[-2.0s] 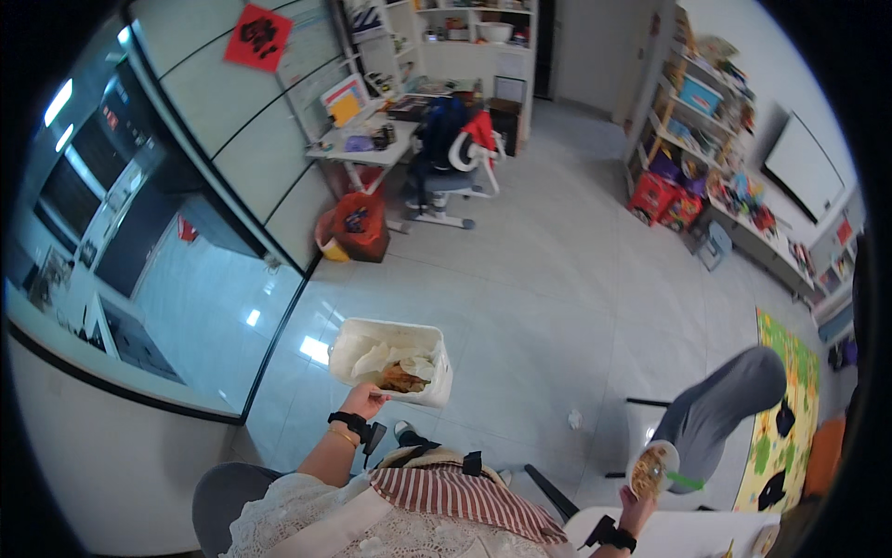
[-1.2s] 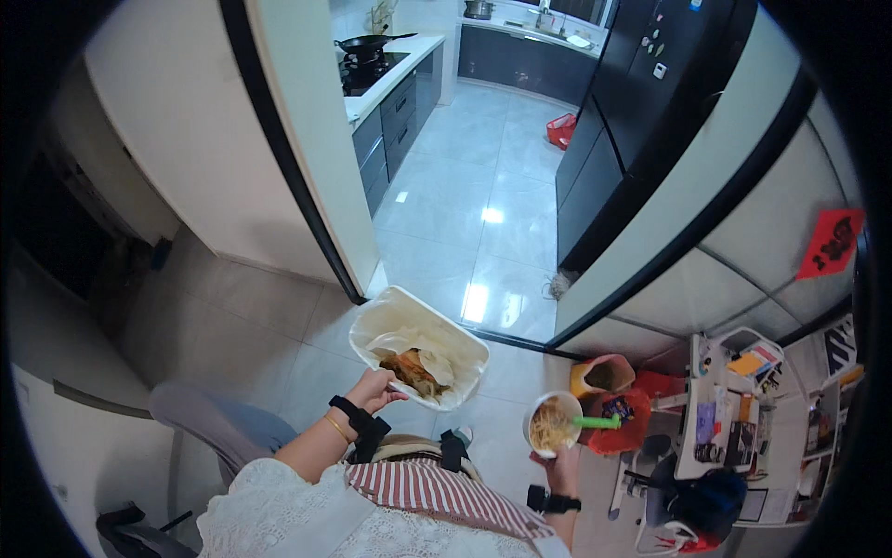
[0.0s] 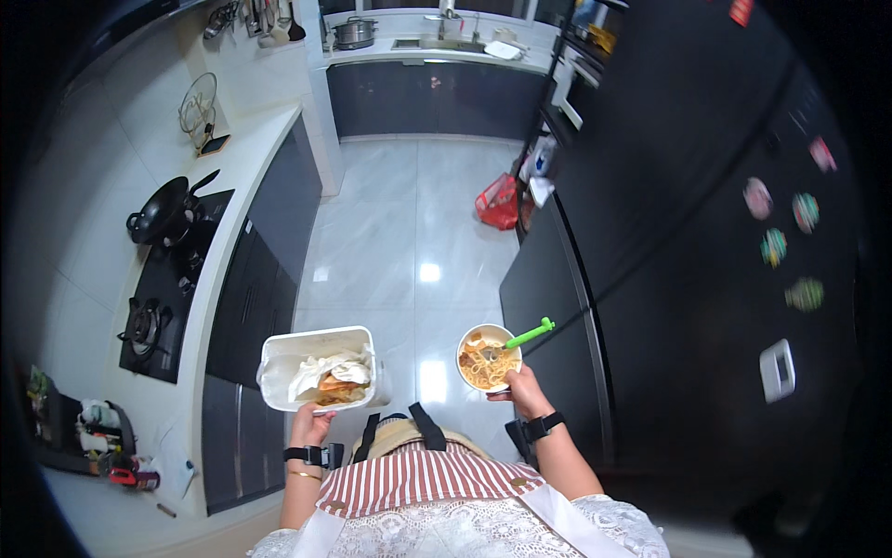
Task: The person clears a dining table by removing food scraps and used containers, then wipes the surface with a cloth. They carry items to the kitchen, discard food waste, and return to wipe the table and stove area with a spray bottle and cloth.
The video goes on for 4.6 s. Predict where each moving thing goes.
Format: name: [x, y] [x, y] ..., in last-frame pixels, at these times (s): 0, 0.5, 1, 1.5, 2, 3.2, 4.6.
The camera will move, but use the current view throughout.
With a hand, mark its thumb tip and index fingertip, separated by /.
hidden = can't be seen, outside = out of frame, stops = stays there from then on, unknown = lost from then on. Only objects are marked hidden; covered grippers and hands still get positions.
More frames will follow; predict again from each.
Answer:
white plastic waste bin: [318, 368] [354, 216] [378, 146] [411, 104] [419, 79] [411, 102] [422, 67]
small white noodle bowl: [489, 359] [504, 216] [492, 144] [493, 112] [497, 95] [491, 87] [443, 70]
green-handled spoon: [521, 339] [529, 207] [510, 137] [507, 107] [507, 90] [498, 81] [436, 65]
left hand: [319, 402]/[324, 392] [348, 232]/[351, 229] [379, 153]/[381, 154] [407, 108]/[410, 110] [420, 81]/[421, 84] [413, 101]/[412, 106] [440, 65]/[439, 72]
right hand: [506, 373]/[496, 361] [514, 226]/[506, 224] [502, 149]/[495, 151] [499, 115]/[494, 117] [502, 97]/[498, 99] [497, 85]/[494, 90] [450, 67]/[446, 73]

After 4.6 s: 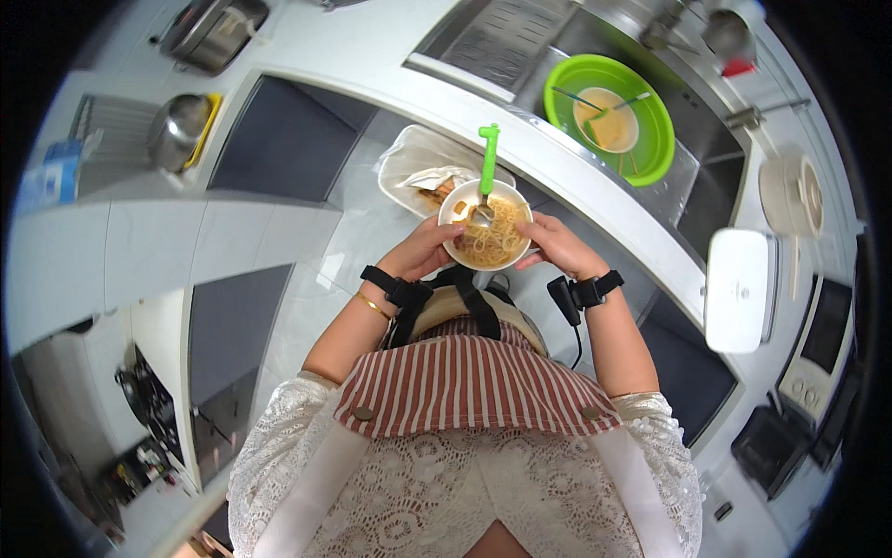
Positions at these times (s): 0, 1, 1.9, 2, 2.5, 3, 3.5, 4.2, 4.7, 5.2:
small white noodle bowl: [485, 225] [419, 204] [409, 195] [412, 194] [423, 196] [422, 181] [402, 183] [398, 185] [395, 183] [369, 159]
green-handled spoon: [486, 177] [443, 176] [423, 171] [421, 172] [435, 194] [450, 201] [452, 191] stops
left hand: [464, 224]/[475, 214] [406, 213]/[411, 197] [379, 194]/[403, 194] [380, 192]/[405, 192] [415, 199]/[413, 180] [438, 190]/[409, 173] [390, 167]/[390, 184] [403, 181]/[388, 168] [406, 188]/[374, 165] [343, 151]/[358, 158]
right hand: [518, 224]/[506, 221] [450, 153]/[449, 161] [431, 166]/[422, 166] [427, 171]/[419, 169] [436, 190]/[429, 192] [442, 201]/[442, 195] [453, 192]/[454, 185] [449, 187]/[453, 181] [454, 194]/[455, 190] [477, 223]/[459, 206]

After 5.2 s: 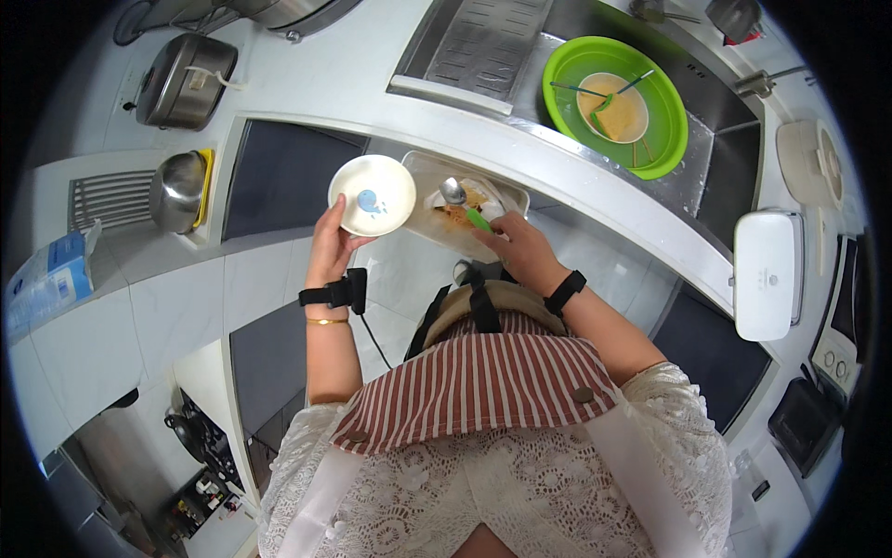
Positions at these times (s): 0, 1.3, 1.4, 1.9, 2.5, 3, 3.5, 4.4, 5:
small white noodle bowl: [372, 195] [667, 138] [672, 139] [655, 128] hidden hidden hidden hidden hidden
left hand: [342, 195]/[360, 194] [462, 142]/[468, 141] [444, 152]/[450, 150] [310, 342]/[324, 331] [378, 476]/[387, 469] [447, 484]/[457, 481] [431, 483]/[437, 480] [387, 524]/[390, 522] outside
right hand: [498, 245]/[475, 231] [689, 129]/[686, 142] [687, 128]/[690, 142] [648, 99]/[679, 111] [329, 283]/[347, 272] [300, 356]/[300, 349] [278, 461]/[278, 458] [288, 509]/[288, 506] [290, 517]/[290, 514]

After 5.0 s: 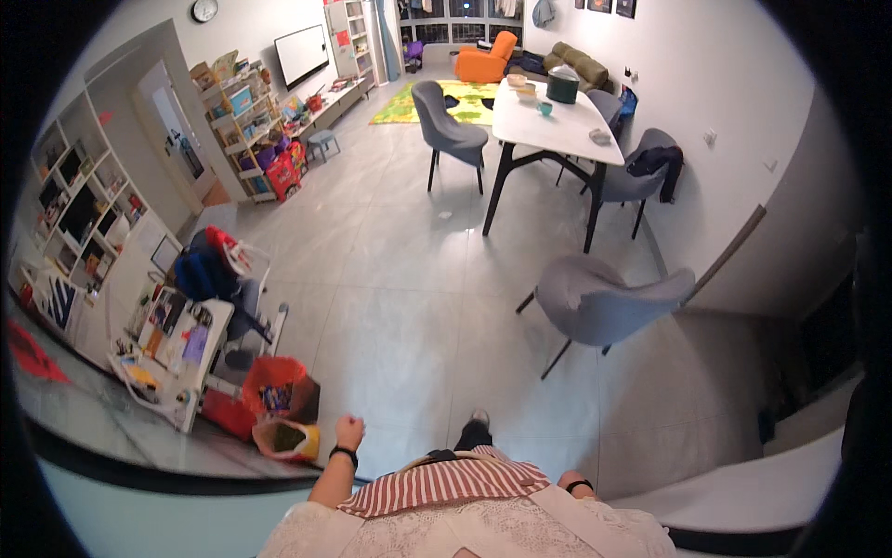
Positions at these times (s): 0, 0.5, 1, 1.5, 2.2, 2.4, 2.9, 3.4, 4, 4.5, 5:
yellow chopsticks: hidden [523, 92] [523, 92] [523, 92] [523, 92] [523, 92] [523, 94] [523, 87] [516, 110] [502, 127] [440, 170]
left hand: [360, 425]/[358, 431] [338, 394]/[339, 398] [370, 223]/[366, 233] [389, 174]/[385, 180] [480, 110]/[476, 114] [503, 108]/[499, 114] [521, 110]/[516, 114] [517, 110]/[511, 115] [524, 116]/[526, 119] [520, 108]/[524, 113] [521, 116]/[523, 128]
right hand: [561, 484]/[563, 483] [530, 304]/[531, 308] [519, 276]/[521, 280] [497, 191]/[496, 197] [494, 163]/[491, 161] [500, 166]/[496, 164] [511, 148]/[508, 145] [530, 111]/[523, 112] [514, 137]/[506, 134] [497, 155]/[489, 151] [430, 197]/[422, 190]

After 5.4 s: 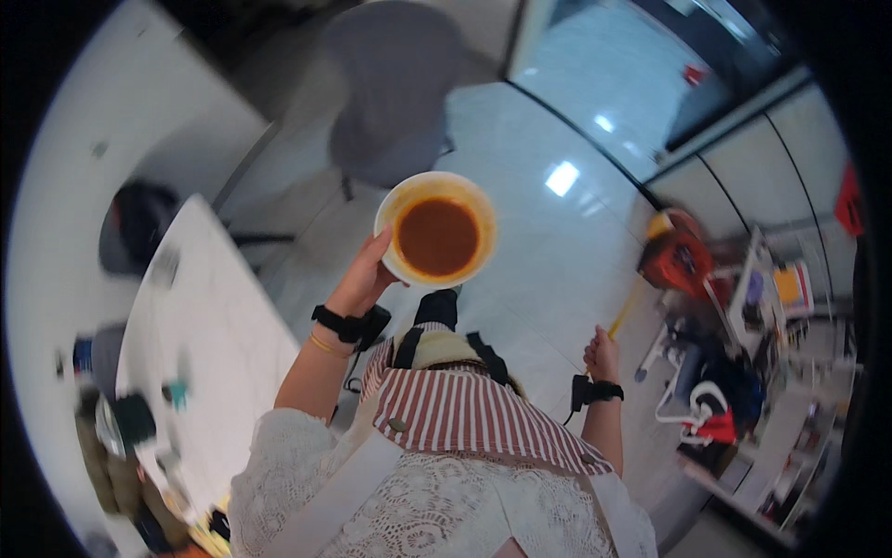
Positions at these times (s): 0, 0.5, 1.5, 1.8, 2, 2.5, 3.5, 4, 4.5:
yellow chopsticks: [619, 318] [674, 266] [696, 108] [697, 95] [704, 73] [717, 68] [728, 49] [727, 36] [726, 23]
large white soup bowl: [435, 230] [597, 102] [649, 16] [661, 12] [666, 3] outside outside stops
left hand: [388, 223]/[414, 223] [553, 89]/[564, 107] [627, 10]/[630, 19] [642, 6]/[644, 13] outside/[650, 6] outside outside/[695, 1] stops
right hand: [601, 324]/[602, 341] [646, 290]/[640, 301] [687, 128]/[686, 138] [690, 109]/[690, 118] [698, 87]/[698, 95] [712, 81]/[712, 86] [724, 57]/[724, 60] [724, 44]/[725, 47] [724, 31]/[725, 33]

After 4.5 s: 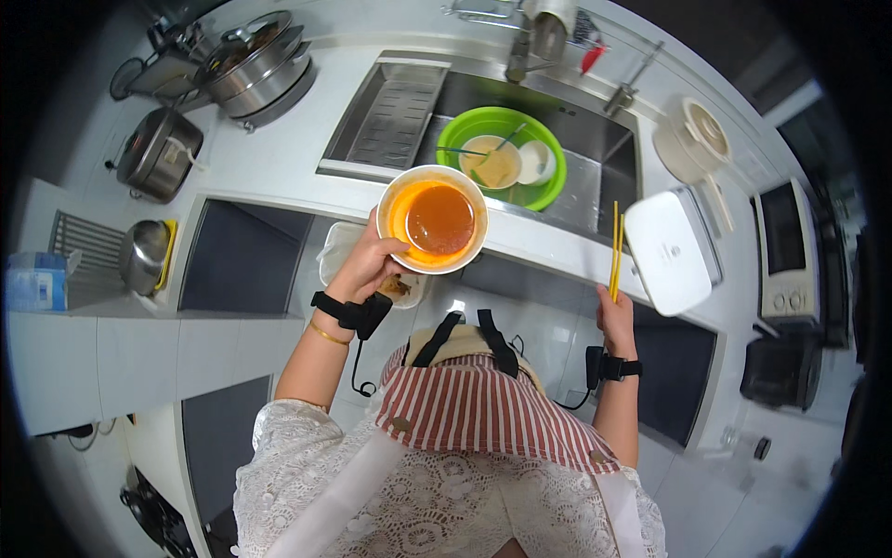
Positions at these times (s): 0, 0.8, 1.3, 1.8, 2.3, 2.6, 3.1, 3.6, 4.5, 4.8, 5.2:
yellow chopsticks: [616, 252] [563, 165] [573, 169] [573, 171] [572, 174] [564, 191] [531, 192] [520, 189] hidden hidden hidden
large white soup bowl: [432, 219] [339, 285] [340, 278] [344, 271] [343, 274] [318, 260] [458, 169] [443, 160] [457, 167] [472, 162] [483, 158]
left hand: [406, 245]/[401, 204] [326, 295]/[303, 276] [329, 279]/[310, 258] [336, 273]/[317, 249] [333, 274]/[310, 251] [304, 270]/[301, 264] [447, 141]/[439, 159] [465, 143]/[427, 131] [478, 154]/[438, 141] [484, 155]/[450, 145] [525, 149]/[504, 136]
right hand: [598, 285]/[600, 302] [562, 205]/[573, 218] [571, 208]/[581, 220] unknown

